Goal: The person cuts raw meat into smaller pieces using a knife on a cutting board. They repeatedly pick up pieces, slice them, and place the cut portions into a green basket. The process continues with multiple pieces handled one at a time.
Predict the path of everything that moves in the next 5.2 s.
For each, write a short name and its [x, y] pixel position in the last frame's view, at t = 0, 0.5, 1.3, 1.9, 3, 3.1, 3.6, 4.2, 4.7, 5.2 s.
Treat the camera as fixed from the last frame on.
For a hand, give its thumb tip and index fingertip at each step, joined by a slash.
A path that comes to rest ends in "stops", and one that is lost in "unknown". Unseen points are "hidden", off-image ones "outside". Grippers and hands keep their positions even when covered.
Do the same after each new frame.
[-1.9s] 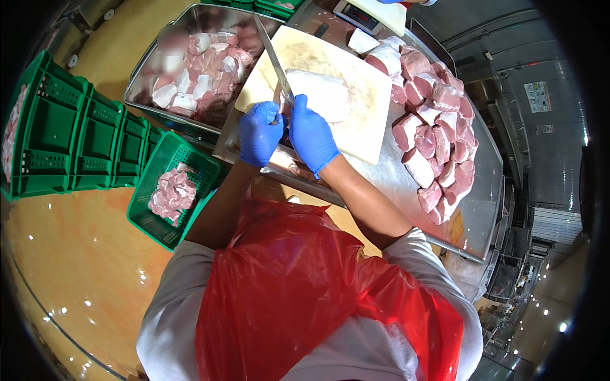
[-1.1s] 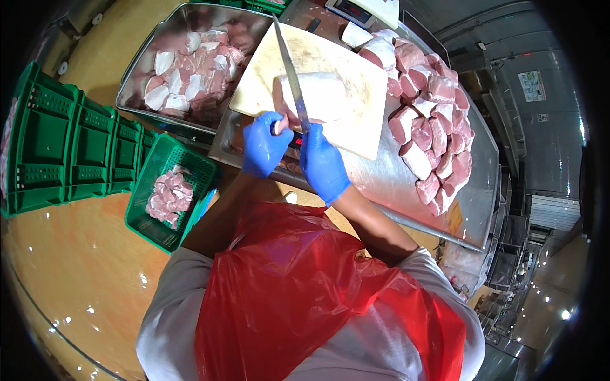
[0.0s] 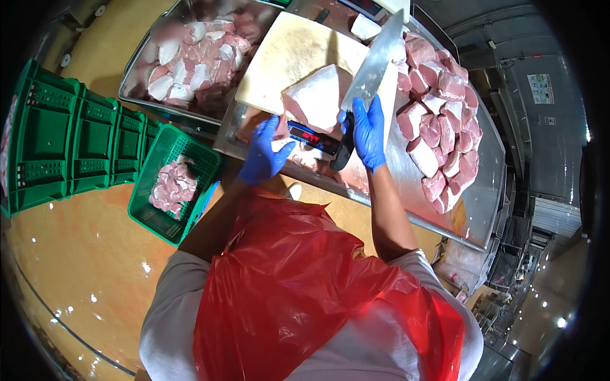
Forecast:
large butcher knife: [367, 81] [287, 83] [301, 87] [342, 136] [372, 128] [355, 115] [306, 103] [326, 112] [289, 87] [389, 123]
fat-capped pork chunk: [315, 98] [318, 82] [330, 80] stops
thin pork strip: hidden [285, 123] [297, 128] [194, 142] hidden hidden hidden hidden hidden hidden
left hand: [286, 140]/[275, 118] [290, 130]/[291, 118] [298, 155]/[300, 149] [185, 146]/[186, 140] [282, 104]/[283, 82] [291, 108]/[289, 88] [269, 111]/[268, 111] [296, 99]/[294, 98] [281, 100]/[278, 98] [191, 139]/[189, 128]
right hand: [354, 100]/[351, 96] [318, 123]/[321, 113] [323, 143]/[329, 133] [374, 168]/[376, 158] [378, 171]/[381, 170] [366, 158]/[370, 155] [339, 143]/[339, 129] [352, 170]/[359, 154] [316, 124]/[318, 112] [388, 168]/[389, 163]

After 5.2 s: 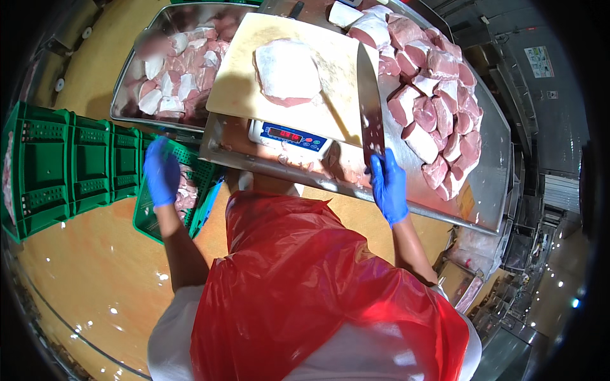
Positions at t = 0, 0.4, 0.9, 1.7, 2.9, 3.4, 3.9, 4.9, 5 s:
large butcher knife: [370, 110] [373, 93] [288, 63] [328, 115] [423, 111] [357, 118] [318, 113] [376, 130] [387, 131]
fat-capped pork chunk: [287, 72] [307, 69] [309, 69] [309, 69] [319, 78] [302, 81] stops
small pork trimming: hidden hidden hidden hidden hidden hidden hidden [255, 141] [207, 158]
left hand: [175, 152]/[172, 141] [308, 88]/[313, 49] [265, 137]/[267, 129] [302, 108]/[259, 75] [319, 94]/[341, 71] [290, 117]/[297, 100] [249, 154]/[250, 142] [254, 150]/[255, 141] [211, 166]/[211, 155]
right hand: [374, 159]/[376, 153] [375, 144]/[377, 141] [315, 100]/[322, 94] [345, 150]/[353, 144] [410, 149]/[409, 145] [369, 161]/[372, 156] [355, 133]/[356, 125] [404, 145]/[403, 138] [417, 153]/[420, 148]

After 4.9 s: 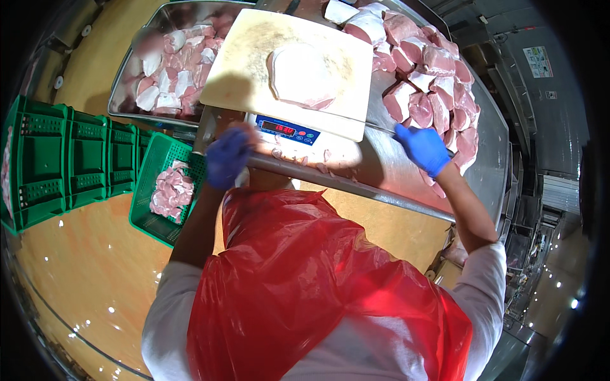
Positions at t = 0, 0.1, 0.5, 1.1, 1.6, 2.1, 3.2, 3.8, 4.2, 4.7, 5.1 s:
large butcher knife: [370, 125] [381, 126] [403, 88] [328, 100] [283, 96] [353, 90] [359, 103] [328, 22] [414, 207] [397, 265] [424, 203]
long fat-capped pork chunk: [418, 139] [418, 139] [418, 139] [418, 139] [418, 139] [418, 139] [418, 139] [418, 139] [418, 139] [411, 143] [400, 119]
small pork trimming: [248, 134] [200, 151] hidden hidden hidden hidden hidden hidden hidden hidden hidden
left hand: [246, 143]/[248, 134] [204, 159]/[204, 148] [285, 78]/[266, 51] [284, 126]/[284, 94] [235, 150]/[237, 135] [300, 115]/[300, 106] [171, 177]/[166, 167] [172, 115]/[173, 105] [398, 146]/[414, 135] [403, 147]/[405, 131] [397, 121]/[400, 114]
right hand: [398, 140]/[397, 133] [411, 149]/[414, 144] [389, 122]/[388, 121] [349, 139]/[354, 136] [332, 117]/[330, 106] [372, 126]/[378, 123] [375, 133]/[377, 131] [321, 45]/[311, 41] [397, 224]/[394, 222] [384, 269]/[379, 265] [410, 215]/[406, 211]

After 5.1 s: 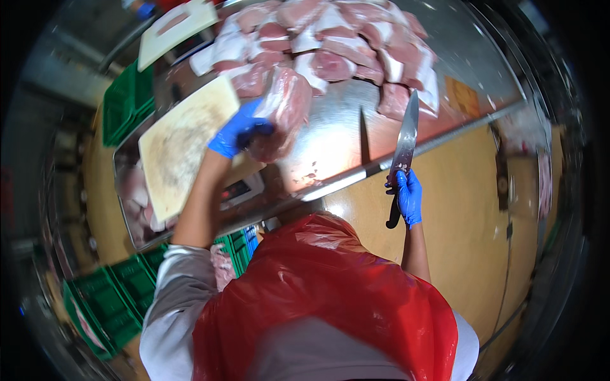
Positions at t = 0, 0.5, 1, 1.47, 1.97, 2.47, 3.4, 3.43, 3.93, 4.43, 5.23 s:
large butcher knife: [405, 148] [331, 121] [226, 114] [163, 158] [153, 172] [178, 193] [181, 127] [174, 127] [154, 177] [207, 181] [165, 227]
long fat-capped pork chunk: [280, 112] [184, 165] [181, 160] [179, 166] [180, 152] [177, 164] [173, 164] [174, 160] [160, 177] [150, 186] [150, 186]
left hand: [274, 121]/[283, 105] [185, 184]/[172, 164] [157, 187]/[156, 179] [169, 189]/[164, 181] [174, 186]/[171, 185] [167, 202]/[168, 206] [200, 173]/[177, 157] [203, 172]/[181, 153] [165, 185]/[166, 187] [167, 203]/[167, 207] [149, 240]/[127, 253]
right hand: [398, 172]/[393, 170] [337, 155]/[335, 155] [246, 147]/[251, 146] [183, 184]/[182, 172] [182, 191]/[180, 183] [220, 215]/[209, 202] [207, 160]/[212, 150] [204, 160]/[209, 151] [179, 184]/[179, 174] [240, 185]/[229, 174] [196, 228]/[193, 219]

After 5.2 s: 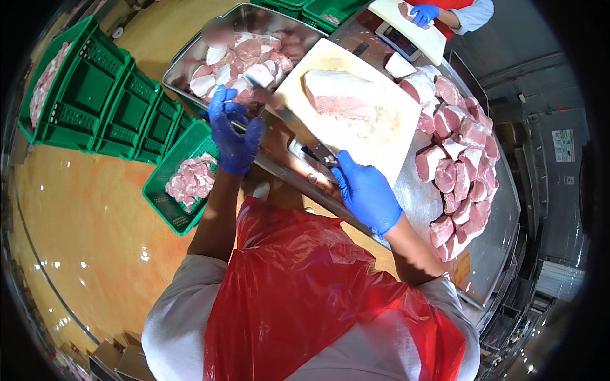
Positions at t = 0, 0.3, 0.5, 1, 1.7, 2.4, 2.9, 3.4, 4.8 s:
large butcher knife: [300, 131] [296, 172] [316, 144] [410, 175] [380, 127] [335, 100] [402, 125] [348, 129] [388, 134]
long fat-capped pork chunk: [341, 95] [341, 95] [341, 95] [344, 92] [350, 104] [346, 96] [346, 100] [344, 100] [361, 108]
left hand: [261, 114]/[220, 89] [173, 115]/[168, 106] [160, 137]/[150, 128] [356, 110]/[372, 86] [345, 132]/[347, 126] [337, 135]/[336, 135] [346, 142]/[347, 135] [337, 151]/[337, 149] [339, 121]/[335, 115]
right hand: [335, 172]/[342, 165] [319, 191]/[321, 179] [338, 183]/[331, 171] [402, 208]/[398, 194] [383, 167]/[387, 164] [356, 133]/[361, 124] [418, 153]/[421, 150] [382, 142]/[377, 132] [382, 166]/[388, 160]

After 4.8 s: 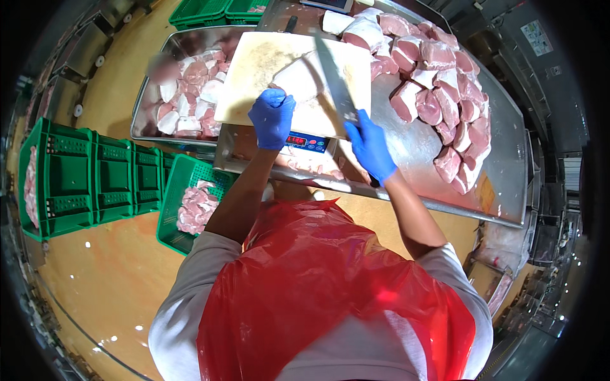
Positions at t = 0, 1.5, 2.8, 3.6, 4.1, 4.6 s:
large butcher knife: [338, 90] [351, 133] [416, 90] [419, 266] [439, 222] [426, 175]
long fat-capped pork chunk: [303, 78] [308, 78] [286, 53] hidden hidden hidden
thick pink pork chunk: [429, 107] [429, 107] [429, 107] [421, 111] [424, 141] [339, 68]
left hand: [288, 100]/[282, 96] [241, 113]/[228, 105] [292, 63]/[275, 36] [424, 104]/[414, 98] [419, 132]/[419, 129] [311, 78]/[309, 69]
right hand: [346, 124]/[350, 116] [386, 155]/[382, 144] [407, 128]/[413, 125] [407, 268]/[405, 270] [426, 231]/[427, 230] [415, 189]/[414, 192]

